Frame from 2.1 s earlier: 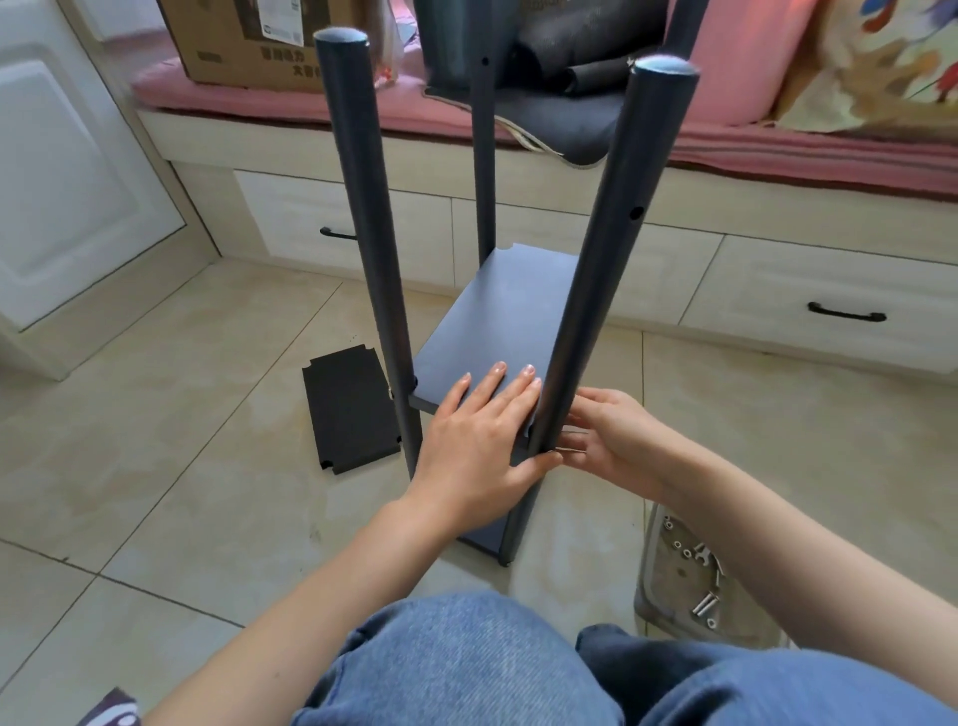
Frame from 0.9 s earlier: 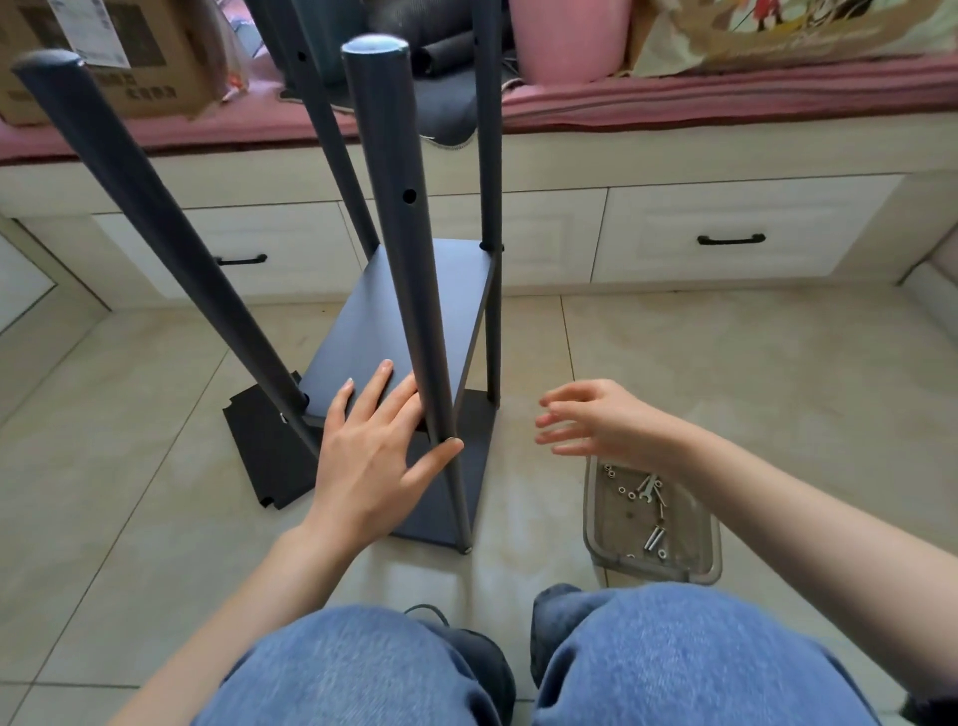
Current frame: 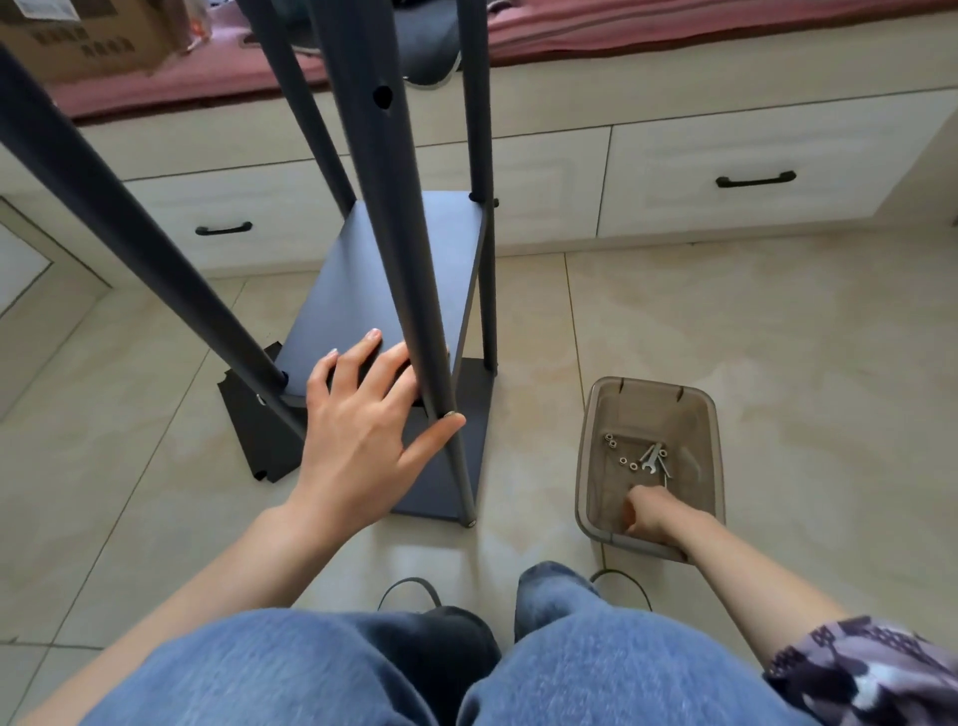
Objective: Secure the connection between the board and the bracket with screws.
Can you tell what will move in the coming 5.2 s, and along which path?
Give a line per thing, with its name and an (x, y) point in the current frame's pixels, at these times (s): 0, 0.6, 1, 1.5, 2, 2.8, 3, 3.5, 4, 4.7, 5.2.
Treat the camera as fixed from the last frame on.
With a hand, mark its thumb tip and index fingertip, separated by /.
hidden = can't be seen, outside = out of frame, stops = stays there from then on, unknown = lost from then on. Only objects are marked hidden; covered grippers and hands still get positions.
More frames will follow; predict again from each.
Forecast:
dark metal shelf rack: (382, 296) (390, 295) (381, 295) (384, 295) (378, 295) (231, 329) (184, 368) (145, 434) (168, 451) (186, 456) (193, 459)
left hand: (453, 407)/(433, 354) (464, 402)/(436, 355) (460, 400)/(437, 349) (465, 399)/(438, 353) (467, 402)/(444, 348) (295, 397)/(275, 350) (230, 444)/(207, 399) (163, 528)/(159, 478) (174, 555)/(168, 512) (182, 554)/(195, 521) (184, 570)/(208, 534)
right hand: (628, 533)/(631, 522) (635, 517)/(630, 502) (639, 490)/(631, 484) (631, 481)/(633, 475) (508, 391)/(509, 399) (376, 384)/(377, 388) (334, 407)/(335, 412) (254, 465)/(265, 469) (249, 487)/(261, 493) (251, 503)/(253, 509) (213, 532)/(206, 535)

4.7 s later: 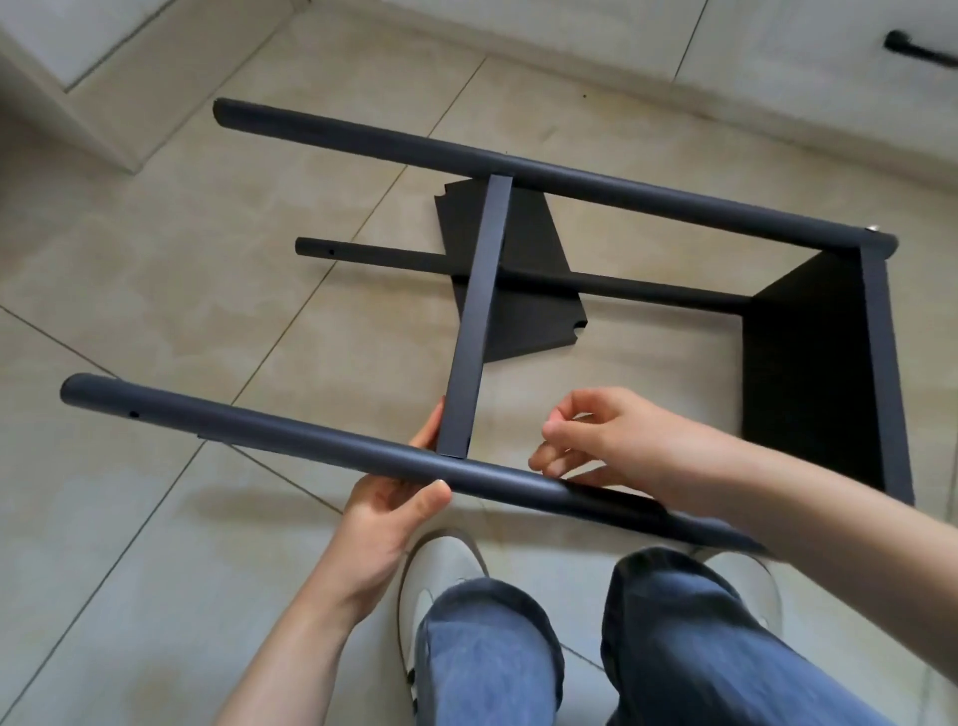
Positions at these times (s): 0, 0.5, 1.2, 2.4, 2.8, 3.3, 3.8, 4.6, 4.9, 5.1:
left hand: (473, 484)/(454, 412) (462, 502)/(449, 425) (454, 495)/(448, 428) stops
right hand: (540, 425)/(544, 437) (469, 435)/(457, 433) (448, 458)/(452, 458) (434, 455)/(462, 479) (437, 456)/(446, 476) (431, 455)/(447, 478) (432, 458)/(449, 479) (442, 460)/(452, 477) (438, 462)/(450, 478) (448, 461)/(450, 472)

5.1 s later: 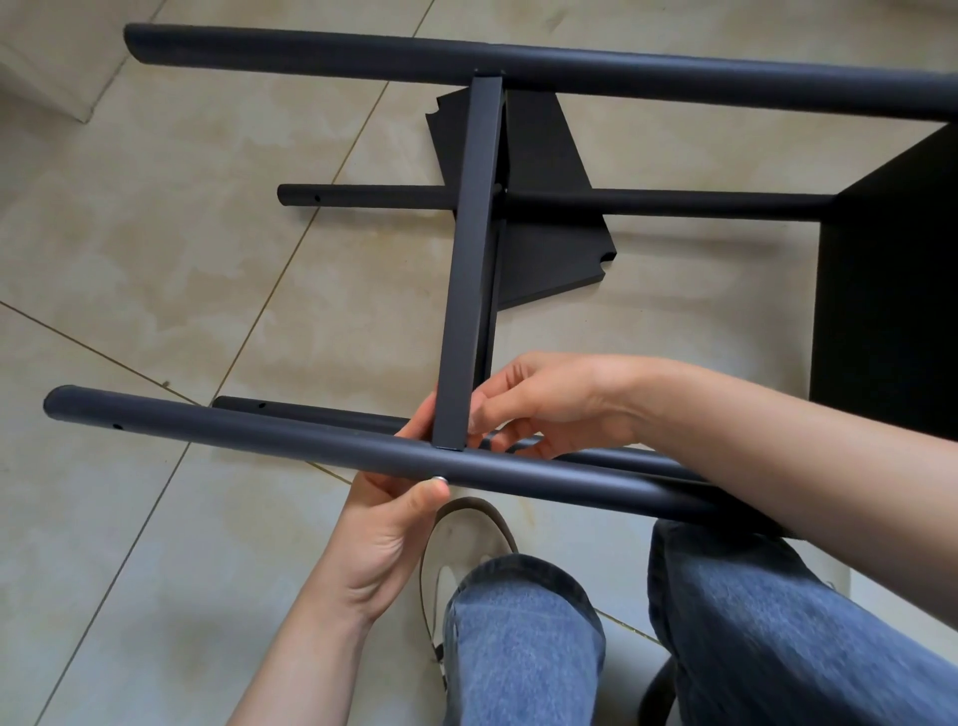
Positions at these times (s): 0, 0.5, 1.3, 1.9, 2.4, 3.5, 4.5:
left hand: (465, 477)/(459, 389) (462, 470)/(454, 387) (468, 470)/(462, 387) (465, 475)/(458, 386) (467, 472)/(460, 386) (464, 472)/(457, 387) (426, 422)/(448, 380)
right hand: (460, 433)/(463, 447) (444, 427)/(458, 455) (459, 432)/(466, 441) (449, 426)/(456, 450) (451, 415)/(466, 451) (451, 429)/(467, 447) (454, 326)/(471, 308)

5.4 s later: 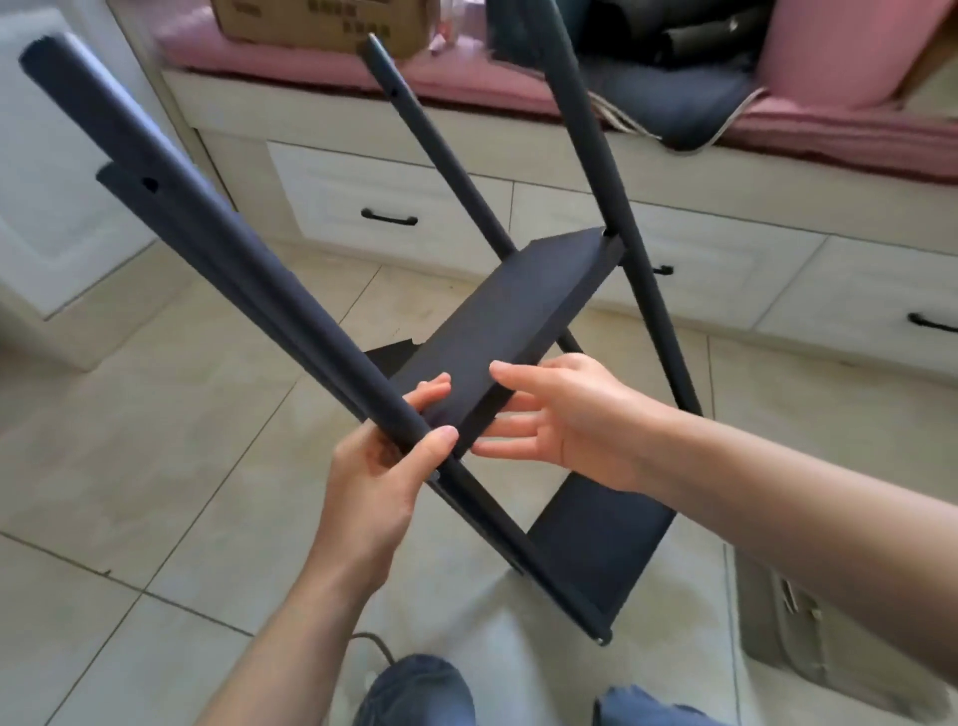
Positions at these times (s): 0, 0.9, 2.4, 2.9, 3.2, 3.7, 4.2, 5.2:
dark metal shelf rack: (509, 329) (675, 414) (692, 416) (724, 414) (722, 403) (719, 419) (705, 417) (732, 423)
left hand: (451, 432)/(448, 386) (573, 505)/(602, 474) (544, 464)/(501, 475) (639, 460)/(528, 382) (629, 388)/(535, 334) (712, 497)/(717, 506) (705, 488)/(691, 506) (769, 586)/(719, 468)
right hand: (488, 372)/(466, 380) (759, 436)/(722, 441) (942, 460)/(943, 447) outside (885, 562)/(875, 527) (823, 570)/(820, 538) (799, 534)/(804, 508) (811, 537)/(842, 533)

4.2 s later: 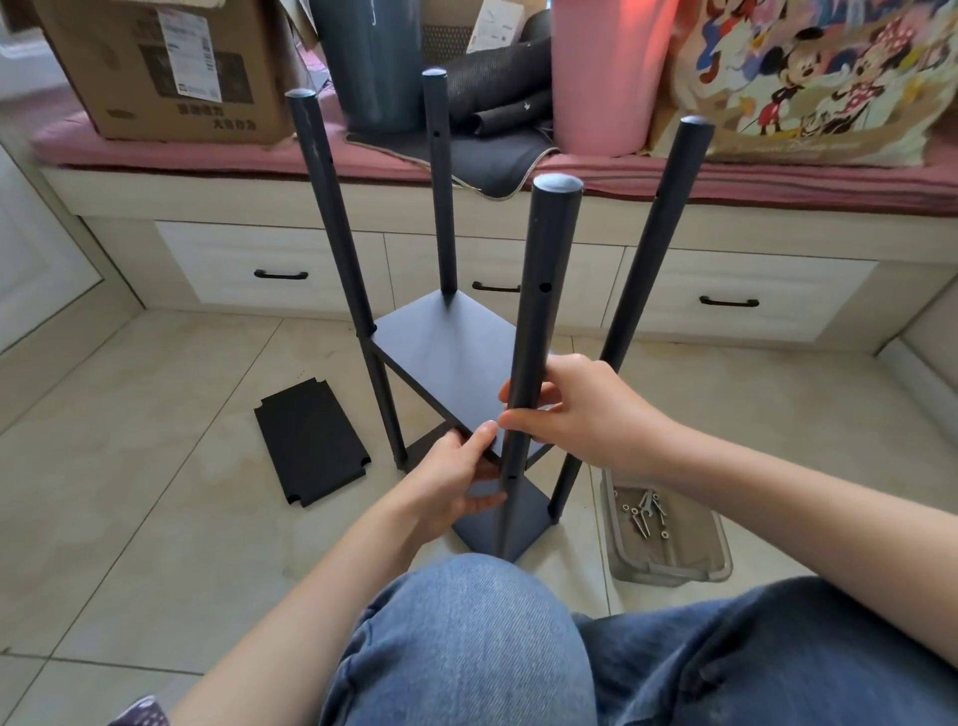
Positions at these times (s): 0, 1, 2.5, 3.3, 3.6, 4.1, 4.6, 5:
dark metal shelf rack: (467, 367) (473, 363) (486, 357) (482, 357) (479, 355) (492, 349) (501, 349) (510, 353)
left hand: (494, 422)/(498, 442) (531, 472)/(506, 408) (536, 457)/(514, 398) (531, 468)/(514, 397) (532, 462)/(514, 397) (544, 445)/(518, 396) (544, 439)/(522, 402) (543, 437)/(519, 398)
right hand: (496, 414)/(502, 400) (497, 411)/(505, 403) (604, 334)/(607, 319) (521, 417)/(514, 400) (523, 391)/(523, 389) (610, 419)/(602, 411) (648, 505)/(645, 506) (638, 519)/(637, 522)

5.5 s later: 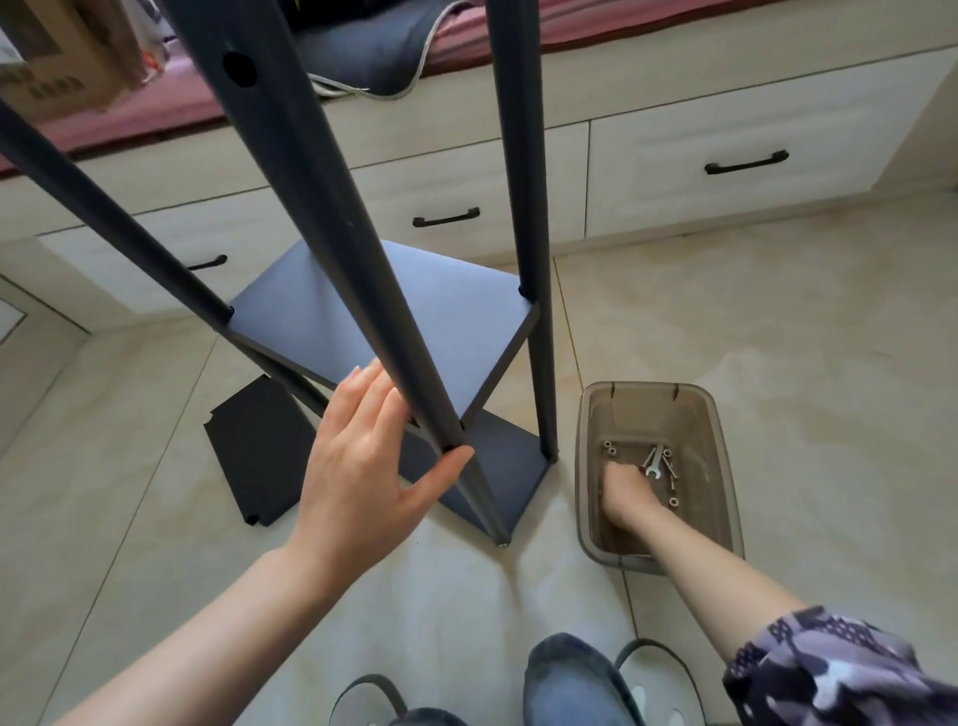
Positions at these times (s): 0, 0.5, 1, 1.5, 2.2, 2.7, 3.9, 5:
dark metal shelf rack: (386, 326) (370, 325) (355, 324) (353, 326) (355, 330) (357, 330) (336, 326) (327, 328)
silver screw: hidden (608, 493) (477, 473) (448, 472) (439, 465) (441, 459) hidden hidden
left hand: (463, 441)/(429, 376) (464, 448)/(429, 383) (463, 462)/(426, 371) (456, 467)/(426, 366) (456, 462)/(424, 366) (456, 461)/(424, 361) (426, 407)/(456, 407) (431, 408)/(432, 386)
right hand: (624, 488)/(613, 481) (605, 477)/(620, 485) (485, 490)/(498, 481) (454, 503)/(469, 496) (431, 488)/(453, 486) (432, 470)/(456, 464) (426, 490)/(427, 423) (423, 473)/(409, 428)

